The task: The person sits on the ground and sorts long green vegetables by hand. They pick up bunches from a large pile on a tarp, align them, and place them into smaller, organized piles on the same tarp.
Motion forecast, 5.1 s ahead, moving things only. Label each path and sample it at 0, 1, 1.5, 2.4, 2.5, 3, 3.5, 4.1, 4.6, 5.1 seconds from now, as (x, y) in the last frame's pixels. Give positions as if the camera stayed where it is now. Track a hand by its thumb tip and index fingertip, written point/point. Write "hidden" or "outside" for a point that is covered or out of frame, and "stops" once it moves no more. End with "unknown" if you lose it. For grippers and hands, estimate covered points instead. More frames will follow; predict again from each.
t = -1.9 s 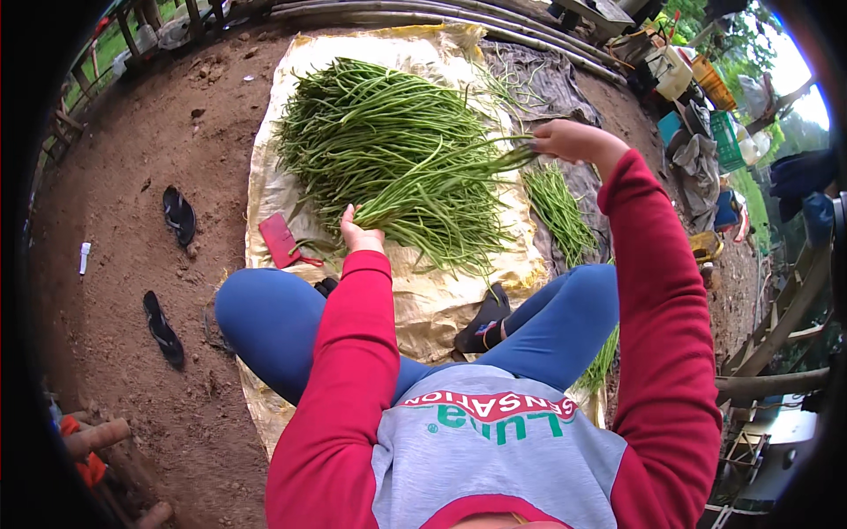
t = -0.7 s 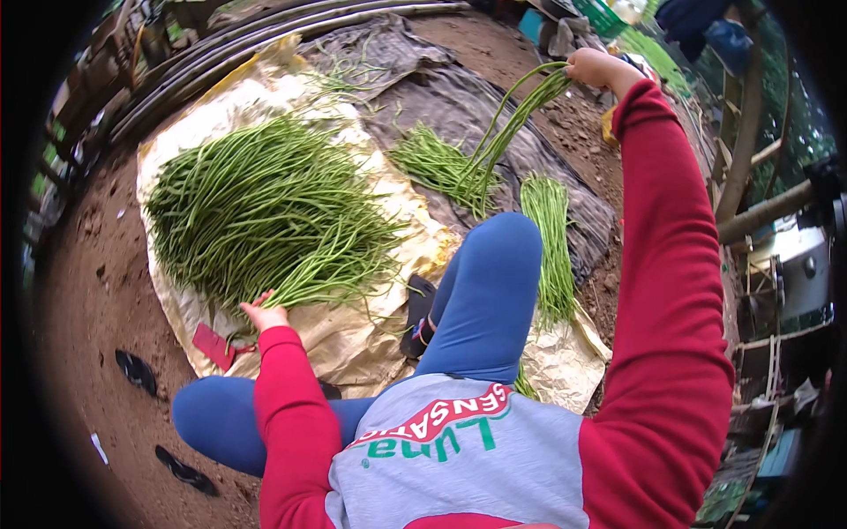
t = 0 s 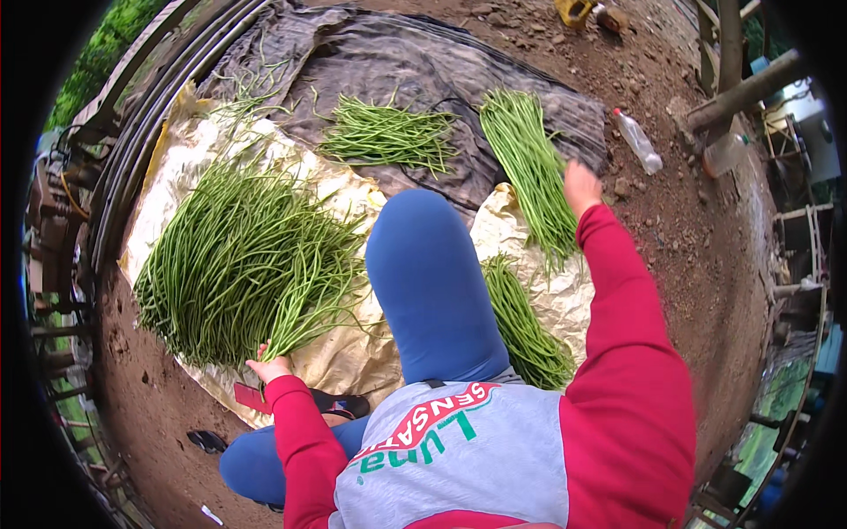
medium bunch of green beans: (302, 315) (287, 338) (287, 331) (292, 325) (291, 325) (299, 329) (306, 334) (285, 321) (241, 347) (246, 349)
single short green bean: hidden hidden hidden (498, 174) (484, 194) (369, 81) (381, 135) hidden hidden hidden
left hand: (243, 363)/(256, 353) (232, 370)/(246, 362) (230, 366)/(245, 358) (236, 369)/(248, 359) (236, 368)/(249, 357) (246, 369)/(261, 358) (244, 369)/(260, 363) (215, 318)/(235, 322) (173, 346)/(189, 308) (230, 323)/(229, 314)
right hand: (569, 166)/(570, 167) (545, 189)/(545, 187) (565, 185)/(561, 180) (527, 203)/(519, 198) (519, 198)/(512, 197) (408, 88)/(405, 90) (421, 134)/(426, 134) (245, 183)/(240, 159) (245, 360)/(238, 351) (202, 294)/(208, 265)

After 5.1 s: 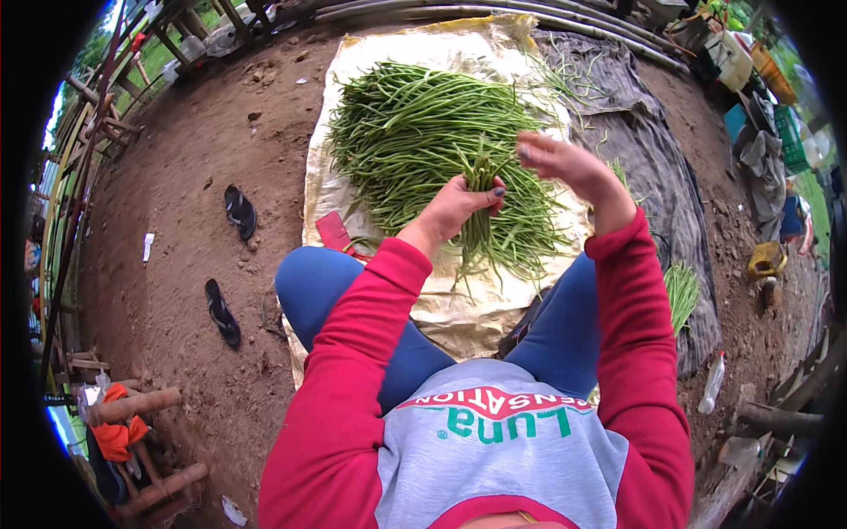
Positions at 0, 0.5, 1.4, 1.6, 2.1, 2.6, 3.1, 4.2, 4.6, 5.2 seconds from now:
medium bunch of green beans: (478, 218) (484, 226) (467, 213) (448, 204) (465, 222) (466, 234) (448, 241) (429, 246) (430, 242) (446, 213)
single long green bean: hidden hidden hidden hidden hidden (538, 252) (589, 233) (660, 340) hidden hidden
left hand: (500, 193)/(502, 187) (510, 208)/(510, 201) (469, 160)/(469, 155) (418, 132)/(417, 146) (371, 175)/(380, 185) (381, 213)/(391, 218) (380, 223)/(390, 226) (375, 206)/(380, 214) (382, 202)/(391, 209) (431, 152)/(434, 166)
right hand: (516, 156)/(515, 145) (484, 161)/(478, 154) (454, 235)/(450, 222) (466, 254)/(460, 239) (548, 277)/(536, 270) (587, 256)/(580, 260) (669, 221)/(657, 216) (651, 367)/(651, 367) (653, 386)/(653, 376) (599, 430)/(611, 415)

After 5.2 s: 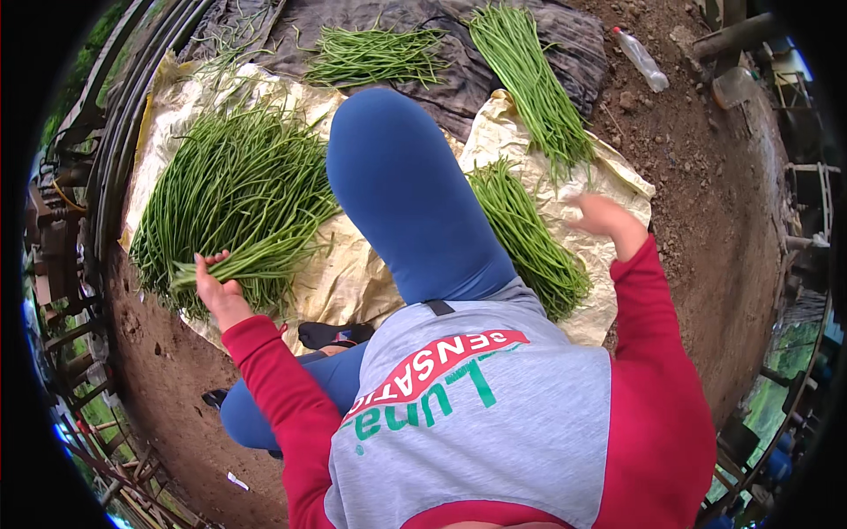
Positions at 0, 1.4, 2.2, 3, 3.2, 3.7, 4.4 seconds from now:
medium bunch of green beans: (251, 259) (274, 236) (284, 235) (265, 125) (289, 89) (483, 165) (517, 239)
a few short green beans: hidden hidden hidden (342, 254) (337, 255) (323, 268) (291, 283)
left hand: (195, 254)/(206, 257) (262, 275)/(264, 263) (287, 282)/(286, 280) (310, 292)/(313, 291) (307, 293)/(309, 290) (292, 294)/(294, 288) (265, 299)/(269, 290)
right hand: (566, 233)/(565, 205) (279, 244)/(291, 209) (278, 200)/(274, 175) (277, 76)/(281, 57) (318, 34)/(330, 17) (534, 188)/(542, 175) (553, 280)/(564, 271)

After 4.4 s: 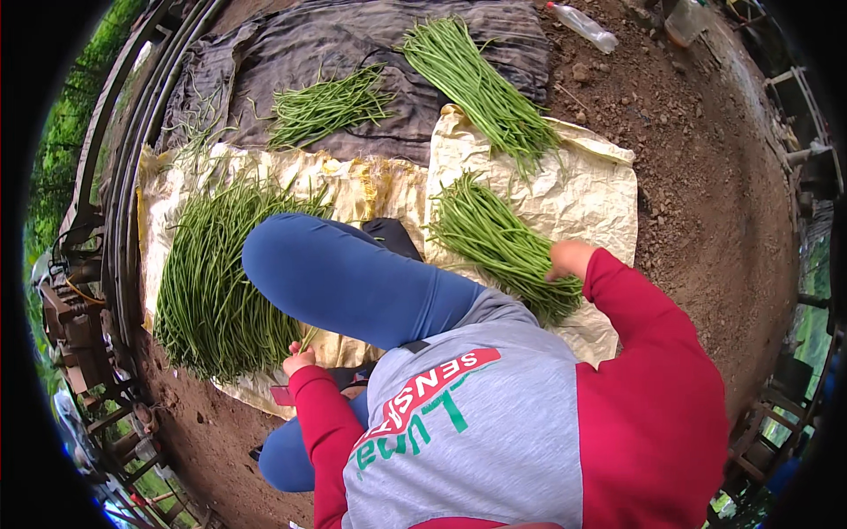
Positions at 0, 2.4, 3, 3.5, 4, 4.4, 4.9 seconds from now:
a few short green beans: (308, 336) (274, 392) (277, 385) (276, 372) (258, 377) (247, 372) (250, 376)
left hand: (288, 356)/(289, 347) (214, 409)/(216, 396) (221, 403)/(225, 392) (218, 387)/(223, 376) (200, 388)/(204, 376) (201, 372)/(206, 359) (208, 378)/(213, 366)
right hand: (548, 276)/(559, 263) (521, 81)/(525, 80) (547, 127)/(546, 126) (544, 123)/(547, 125) (437, 11)/(430, 12) (298, 239)/(296, 238) (293, 281)/(294, 278)

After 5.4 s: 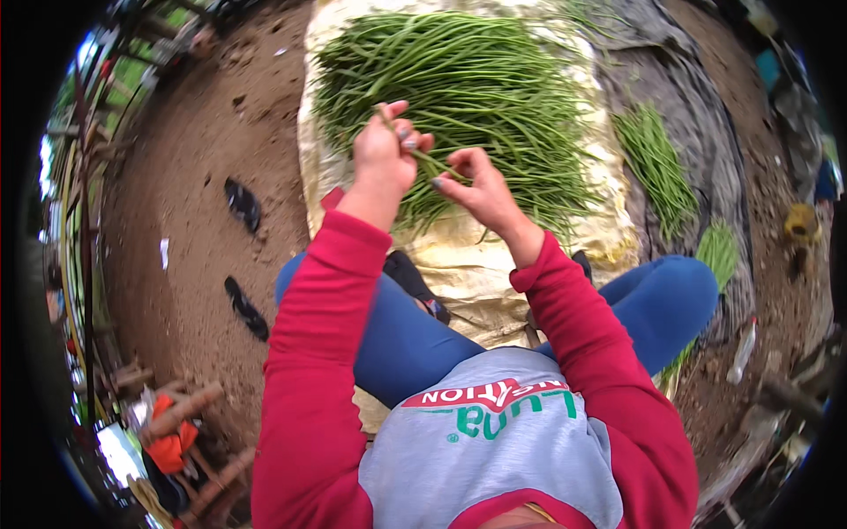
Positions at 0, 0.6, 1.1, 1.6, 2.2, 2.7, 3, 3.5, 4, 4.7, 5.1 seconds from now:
a few short green beans: (430, 159) (592, 133) hidden hidden hidden hidden hidden hidden hidden hidden hidden
thick bunch of long green beans: hidden hidden (426, 47) (402, 50) (410, 36) (411, 40) (439, 1) hidden (524, 100) (428, 121) (431, 152)
left hand: (381, 106)/(401, 106) (417, 91)/(432, 108) (473, 122)/(457, 118) (462, 120)/(445, 112) (417, 93)/(420, 89) (397, 45)/(400, 38) (439, 53)/(431, 47) (442, 53)/(426, 39) (526, 93)/(519, 58) (464, 114)/(451, 79) (449, 128)/(433, 82)
right hand: (438, 179)/(446, 165) (637, 154)/(634, 141) (494, 98)/(478, 28) (430, 61)/(412, 13) (421, 54)/(423, 27) (417, 58)/(417, 22) (448, 26)/(441, 1) unknown

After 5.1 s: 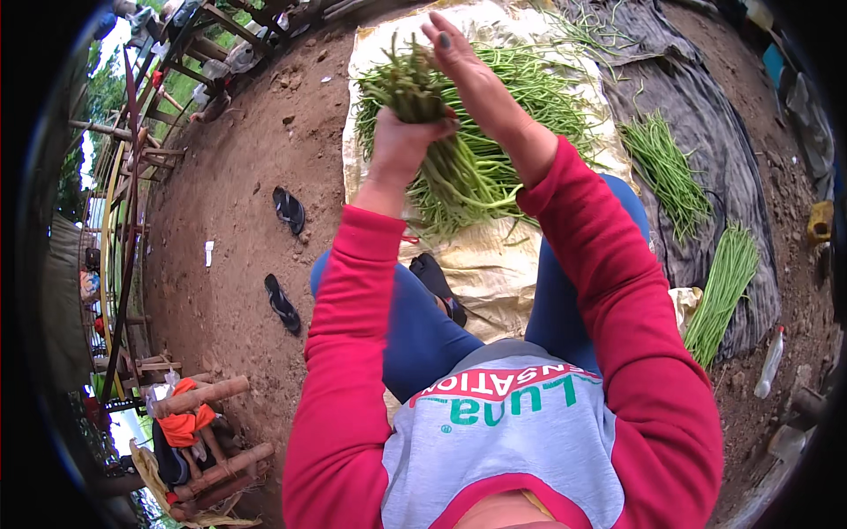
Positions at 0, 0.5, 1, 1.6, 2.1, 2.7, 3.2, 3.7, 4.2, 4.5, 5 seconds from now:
thick bunch of long green beans: (434, 139) (348, 85) (372, 23) (339, 34) (385, 91) (512, 183) (506, 192) (531, 180) (667, 159) (753, 167) (777, 234)
small loose bunch of green beans: hidden hidden hidden hidden hidden hidden hidden (495, 229) (491, 241) (487, 246) (474, 248)
left hand: (448, 123)/(437, 92) outside unknown
right hand: (443, 39)/(427, 28) (470, 48)/(429, 75) (475, 53)/(404, 91) (500, 135)/(438, 114) (546, 130)/(546, 137) (601, 142)/(633, 151) (600, 135)/(611, 137) (620, 116)/(618, 115) (762, 126)/(757, 123) (819, 163)/(819, 173) (791, 288)/(793, 291)

